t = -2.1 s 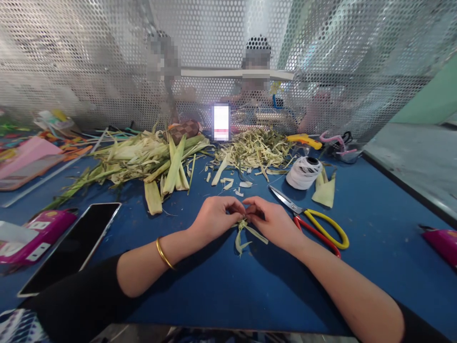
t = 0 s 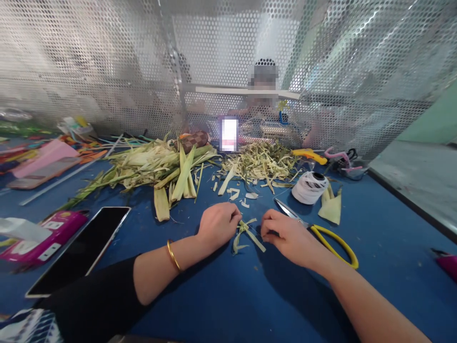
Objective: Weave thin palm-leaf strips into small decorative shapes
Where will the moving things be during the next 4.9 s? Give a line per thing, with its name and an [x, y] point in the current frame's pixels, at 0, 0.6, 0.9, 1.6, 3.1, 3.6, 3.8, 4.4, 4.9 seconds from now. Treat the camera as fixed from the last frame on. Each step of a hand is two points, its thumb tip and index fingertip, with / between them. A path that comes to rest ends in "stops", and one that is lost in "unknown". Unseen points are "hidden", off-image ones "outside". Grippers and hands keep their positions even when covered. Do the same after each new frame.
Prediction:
small woven palm-leaf piece: [243, 227] [244, 228] [244, 232] [244, 235] [245, 241] stops
left hand: [236, 216]/[237, 222] [241, 217]/[238, 222] [250, 216]/[246, 224] [249, 221]/[244, 229] [252, 233]/[250, 232] [251, 233]/[250, 231] [246, 234]/[250, 230] [255, 233]/[249, 228] [252, 229]/[247, 229]
right hand: [267, 234]/[265, 243] [255, 227]/[258, 233] [255, 231]/[258, 236] [256, 230]/[258, 237] [256, 225]/[250, 217] [256, 231]/[249, 232] [253, 231]/[251, 235] [256, 229]/[254, 234] [256, 226]/[256, 232]

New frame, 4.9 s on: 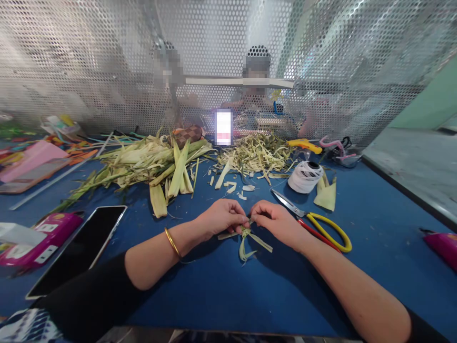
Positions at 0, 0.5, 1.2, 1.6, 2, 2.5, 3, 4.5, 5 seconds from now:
small woven palm-leaf piece: [246, 232] [245, 230] [244, 226] [247, 225] [244, 226] [245, 222] [246, 222] [239, 223] [240, 220]
left hand: [250, 220]/[245, 220] [251, 219]/[245, 218] [249, 221]/[245, 214] [245, 217]/[247, 215] [239, 215]/[246, 216] [245, 212]/[247, 215] [246, 212]/[244, 215] [244, 203]/[241, 209] [247, 206]/[247, 208]
right hand: [253, 217]/[254, 222] [253, 220]/[254, 228] [251, 222]/[242, 209] [254, 220]/[246, 208] [252, 221]/[244, 212] [248, 216]/[245, 215] [252, 213]/[254, 219] [247, 215]/[251, 220] [243, 215]/[244, 211]

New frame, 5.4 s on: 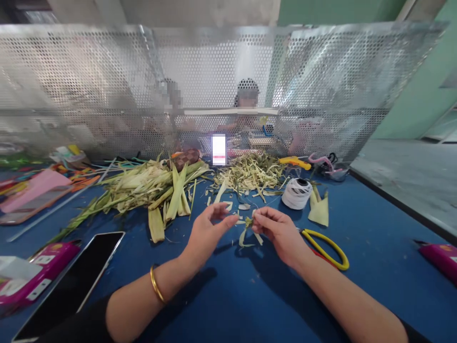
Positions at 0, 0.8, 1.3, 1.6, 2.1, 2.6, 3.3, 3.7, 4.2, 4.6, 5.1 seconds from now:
small woven palm-leaf piece: [248, 223] [261, 215] [249, 224] [245, 226] [242, 227] [236, 228] [228, 206] [217, 198] [226, 199] stops
red and yellow handled scissors: [308, 238] [308, 238] [308, 238] [308, 238] [308, 238] [308, 238] [301, 229] [262, 214] [261, 225] stops
left hand: [239, 218]/[232, 207] [245, 226]/[247, 211] [258, 232]/[255, 221] [253, 231]/[253, 229] [248, 228]/[245, 236] [243, 228]/[237, 235] [234, 200]/[226, 208] [221, 192]/[215, 199] [228, 194]/[226, 202] [228, 195]/[226, 203] [228, 197]/[226, 206]
right hand: [253, 216]/[255, 220] [272, 209]/[270, 208] [258, 218]/[257, 216] [255, 219]/[255, 220] [255, 221]/[255, 221] [263, 212]/[263, 210] [312, 242]/[298, 216] [254, 220]/[248, 210] [247, 229]/[247, 228] [248, 227]/[249, 229] [253, 227]/[251, 232]

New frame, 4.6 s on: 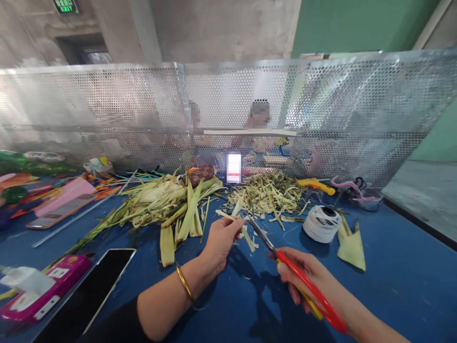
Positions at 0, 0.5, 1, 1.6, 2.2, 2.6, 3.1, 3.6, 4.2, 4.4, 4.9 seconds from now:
red and yellow handled scissors: [286, 261] [289, 265] [287, 266] [297, 253] [299, 253] [299, 257] [300, 258] [301, 259] [299, 261] [299, 261] [296, 264]
left hand: [246, 220]/[243, 228] [245, 222]/[243, 231] [249, 225]/[248, 233] [252, 220]/[251, 226] [250, 218]/[245, 218] [252, 228]/[247, 224] [251, 225]/[248, 224] [251, 225]/[246, 222] [250, 226]/[243, 216] [251, 226]/[244, 213] [256, 223]/[250, 228]
right hand: [269, 263]/[268, 262] [277, 266]/[271, 267] [267, 262]/[272, 273] [284, 254]/[278, 249] [289, 266]/[284, 238] [286, 269]/[280, 240] [289, 270]/[280, 245] [290, 270]/[281, 258] [287, 274]/[282, 256] [286, 272]/[281, 252] [282, 273]/[278, 248]

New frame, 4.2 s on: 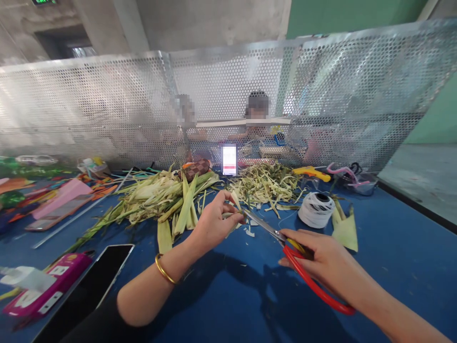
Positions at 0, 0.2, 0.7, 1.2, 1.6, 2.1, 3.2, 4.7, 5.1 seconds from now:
small woven palm-leaf piece: [239, 212] [238, 211] [238, 212] [237, 213] [237, 210] [237, 212] [270, 247] [271, 257] [272, 259]
red and yellow handled scissors: [291, 247] [290, 246] [287, 250] [287, 253] [283, 256] [287, 245] [291, 244] [290, 244] [290, 248]
left hand: [242, 216]/[235, 207] [243, 216]/[237, 204] [247, 212]/[243, 218] [246, 213]/[241, 217] [245, 214]/[239, 217] [243, 211]/[240, 214] [277, 251]/[271, 247] stops
right hand: [279, 259]/[275, 243] [279, 257]/[274, 239] [274, 259]/[271, 236] [271, 256]/[271, 253] [267, 261]/[265, 250] [279, 248]/[270, 237] [271, 253]/[277, 226] [271, 257]/[272, 234] [269, 256]/[275, 235]

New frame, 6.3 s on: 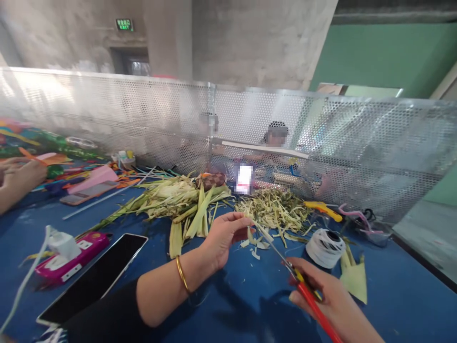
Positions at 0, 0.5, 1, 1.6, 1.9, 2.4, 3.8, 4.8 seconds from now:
small woven palm-leaf piece: [251, 225] [251, 227] [253, 230] [251, 227] [252, 227] [257, 231] [262, 240] [259, 236]
left hand: [255, 220]/[248, 221] [256, 222]/[250, 224] [257, 225]/[253, 227] [257, 223]/[251, 223] [258, 224]/[252, 222] [261, 227]/[259, 233] [264, 235]/[265, 242] [267, 231]/[262, 231]
right hand: [288, 292]/[283, 265] [280, 290]/[279, 265] [283, 283]/[282, 262] [285, 281]/[283, 265] [292, 278]/[286, 261] [289, 283]/[282, 264] [289, 281]/[285, 267] [305, 289]/[290, 267]

